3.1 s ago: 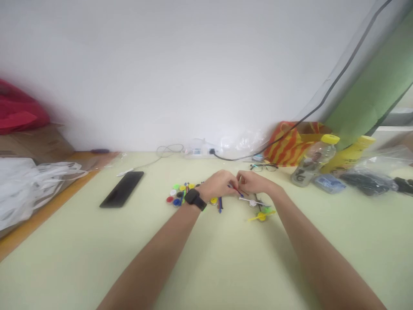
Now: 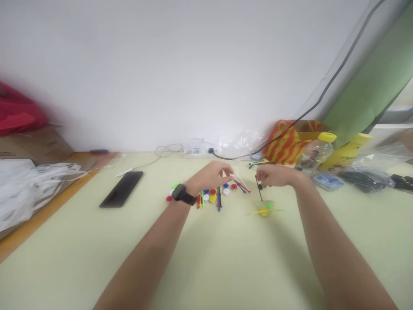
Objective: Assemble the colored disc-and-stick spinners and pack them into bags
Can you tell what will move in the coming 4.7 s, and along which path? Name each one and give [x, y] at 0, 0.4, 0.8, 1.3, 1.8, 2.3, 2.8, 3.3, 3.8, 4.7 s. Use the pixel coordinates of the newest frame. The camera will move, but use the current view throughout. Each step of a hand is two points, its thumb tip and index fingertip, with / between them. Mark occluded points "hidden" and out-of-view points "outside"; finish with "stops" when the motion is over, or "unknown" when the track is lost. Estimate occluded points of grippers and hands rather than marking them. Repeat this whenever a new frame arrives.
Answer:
black disc: [260, 186] [239, 167] [232, 160] [233, 160] [233, 166] [240, 195] [234, 191] stops
black stick: [259, 189] [238, 167] [231, 160] [234, 160] [235, 168] [238, 178] [243, 186] stops
green disc: [270, 205] [270, 205] [270, 205] [270, 205] [270, 205] [270, 205] [270, 206] [256, 178] [240, 162] hidden
green stick: [268, 208] [268, 208] [268, 208] [268, 208] [268, 208] [268, 208] [271, 208] [255, 175] [242, 163] [242, 177]
left hand: [235, 179]/[234, 177] [241, 166]/[243, 161] [234, 156]/[232, 155] [236, 162]/[237, 157] [240, 169]/[239, 168] [243, 202]/[245, 201] [237, 195]/[239, 191] [236, 193]/[239, 190] [242, 164]/[242, 160] [241, 194]/[240, 192]
right hand: [265, 188]/[260, 183] [242, 167]/[243, 163] [234, 160]/[235, 158] [236, 163]/[235, 158] [239, 168]/[238, 167] [244, 181]/[242, 179] [272, 205]/[267, 202] [257, 180]/[258, 178] [241, 162]/[243, 161] [243, 173]/[241, 171]

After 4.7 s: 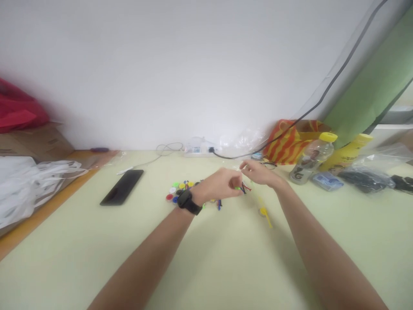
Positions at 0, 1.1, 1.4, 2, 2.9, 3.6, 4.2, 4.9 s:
green stick: [243, 176] [253, 198] [253, 198] [253, 198] [253, 198] [251, 203] [240, 194] [243, 193]
yellow disc: [263, 211] [263, 192] [242, 175] [232, 169] [234, 198] stops
yellow stick: [267, 215] [262, 191] [247, 181] [236, 168] [247, 187] hidden hidden hidden
left hand: [241, 193]/[240, 191] [238, 189]/[240, 184] [245, 182]/[243, 173] [236, 174]/[236, 169] [236, 200]/[238, 202] [237, 199]/[239, 195] [227, 184]/[229, 180] [224, 204]/[225, 194]
right hand: [243, 172]/[241, 170] [265, 194]/[256, 188] [239, 171]/[238, 165] [235, 174]/[233, 171] [240, 185]/[243, 180] [247, 204]/[253, 201] [239, 188]/[248, 190] [241, 189]/[240, 186]

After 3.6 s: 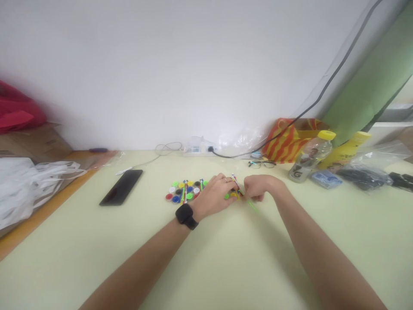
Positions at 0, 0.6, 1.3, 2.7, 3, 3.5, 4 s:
black stick: [239, 186] [237, 188] [239, 189] hidden hidden [233, 194] [233, 194]
green stick: [250, 201] [239, 192] [242, 192] hidden [240, 198] [235, 198] [235, 198]
left hand: [236, 198]/[238, 193] [226, 183]/[228, 180] [223, 204]/[224, 193] [227, 197]/[230, 188] [227, 196]/[229, 188] [207, 172]/[207, 165] [200, 180]/[200, 173]
right hand: [246, 202]/[252, 199] [238, 187]/[247, 189] [240, 188]/[240, 185] [238, 201]/[233, 187] [236, 201]/[232, 186] [239, 193]/[232, 186] [220, 184]/[218, 178]

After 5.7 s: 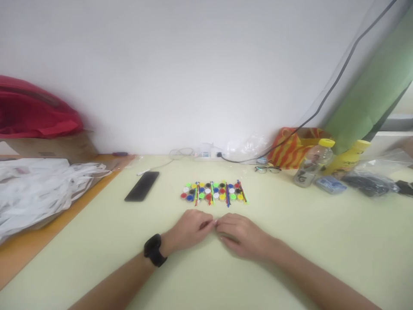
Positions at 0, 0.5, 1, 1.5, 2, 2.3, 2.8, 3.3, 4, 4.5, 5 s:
left hand: [212, 222]/[201, 230] [214, 220]/[215, 215] [216, 222]/[220, 221] [215, 223]/[212, 227] [216, 227]/[210, 231] [211, 231]/[208, 243] [212, 237]/[208, 254] [212, 241]/[208, 254] [212, 240]/[208, 239] [214, 237]/[214, 243] [217, 243]/[211, 250]
right hand: [224, 239]/[219, 240] [224, 242]/[214, 237] [222, 251]/[219, 248] [223, 252]/[220, 251] [223, 272]/[220, 262] [222, 286]/[217, 267] [224, 296]/[216, 267] [224, 306]/[217, 270] outside/[218, 278] [219, 291]/[222, 267] outside/[215, 273]

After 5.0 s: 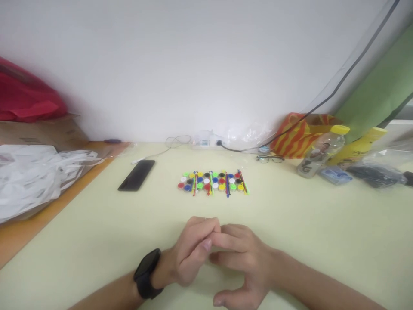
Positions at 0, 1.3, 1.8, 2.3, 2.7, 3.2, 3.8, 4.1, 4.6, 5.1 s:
left hand: [216, 243]/[208, 249] [218, 247]/[207, 253] [218, 248]/[206, 252] [218, 249]/[208, 253] [217, 250]/[208, 253] [218, 251]/[209, 254] [217, 250]/[207, 255] [223, 237]/[225, 249] [232, 241]/[231, 240] [225, 240]/[236, 246]
right hand: outside/[213, 271] [211, 304]/[208, 265] [212, 299]/[208, 264] [213, 303]/[208, 267] [213, 308]/[208, 269] [213, 305]/[209, 270] [213, 309]/[210, 274] [238, 252]/[241, 238] [241, 238]/[243, 223] [241, 247]/[245, 228]

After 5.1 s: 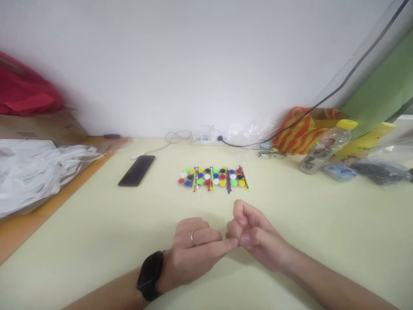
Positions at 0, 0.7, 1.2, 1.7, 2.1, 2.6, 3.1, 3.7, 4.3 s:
left hand: [225, 238]/[237, 244] [225, 240]/[238, 245] [226, 240]/[237, 247] [227, 239]/[235, 230] [223, 231]/[236, 226] [219, 219]/[227, 221] [217, 220]/[220, 224] [214, 224]/[211, 227] [215, 218]/[216, 221]
right hand: [241, 245]/[246, 225] [242, 247]/[245, 226] [240, 247]/[244, 231] [241, 242]/[240, 224] [237, 227]/[237, 213] [228, 225]/[228, 217] [226, 228]/[220, 216] [226, 233]/[217, 221] [227, 232]/[216, 212]

